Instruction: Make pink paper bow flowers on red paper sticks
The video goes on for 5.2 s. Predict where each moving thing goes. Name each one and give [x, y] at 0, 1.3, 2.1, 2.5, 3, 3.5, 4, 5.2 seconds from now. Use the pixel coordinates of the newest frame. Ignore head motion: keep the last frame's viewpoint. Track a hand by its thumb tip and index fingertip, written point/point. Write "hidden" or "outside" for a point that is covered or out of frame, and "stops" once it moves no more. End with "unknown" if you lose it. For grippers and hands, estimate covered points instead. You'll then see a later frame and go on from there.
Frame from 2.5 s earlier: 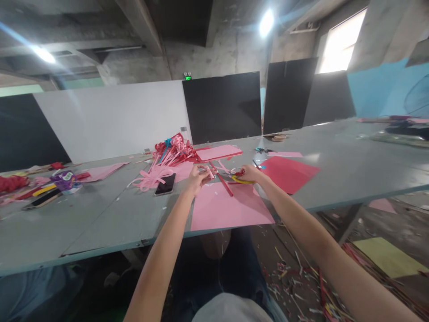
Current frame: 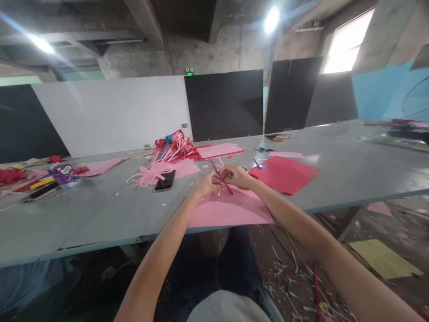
pink paper strip bow: [220, 181] [219, 174] [221, 172] [219, 173] [219, 174] [217, 170] [215, 170] [210, 169]
left hand: [224, 186]/[221, 182] [220, 182]/[218, 174] [225, 176]/[225, 178] [223, 174]/[222, 178] [220, 182]/[219, 184] unknown
right hand: [225, 180]/[222, 178] [222, 174]/[218, 172] [226, 166]/[223, 169] [225, 167]/[223, 165] [224, 170]/[223, 167] [221, 169]/[225, 170] [219, 173]/[221, 174] [220, 166]/[219, 170]

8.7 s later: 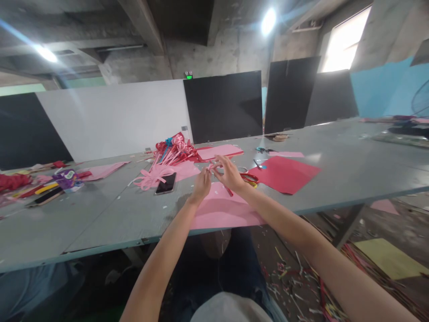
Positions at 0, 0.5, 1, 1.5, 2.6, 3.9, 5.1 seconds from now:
left hand: [209, 168]/[212, 175] [204, 164]/[207, 175] [205, 164]/[206, 175] [204, 166]/[207, 175] [209, 168]/[202, 170] [209, 165]/[202, 171] [205, 167]/[208, 173]
right hand: [213, 170]/[211, 157] [212, 170]/[212, 161] [213, 166]/[212, 166] [210, 169]/[219, 163] [212, 169]/[217, 163] [214, 166]/[214, 170] [208, 168]/[208, 172]

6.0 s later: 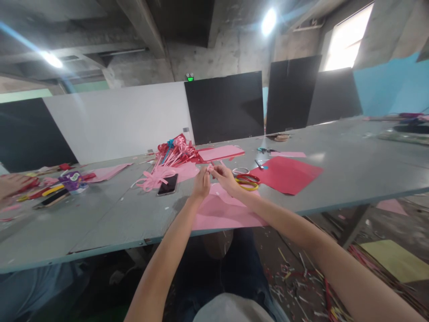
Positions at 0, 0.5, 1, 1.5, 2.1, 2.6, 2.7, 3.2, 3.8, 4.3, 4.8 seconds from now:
left hand: [207, 170]/[211, 174] [208, 168]/[211, 176] [210, 171]/[209, 182] [210, 172]/[212, 166] [211, 172]/[216, 167] [210, 174]/[215, 167] [213, 176]/[216, 168] [212, 173]/[214, 171] [213, 176]/[213, 176] stops

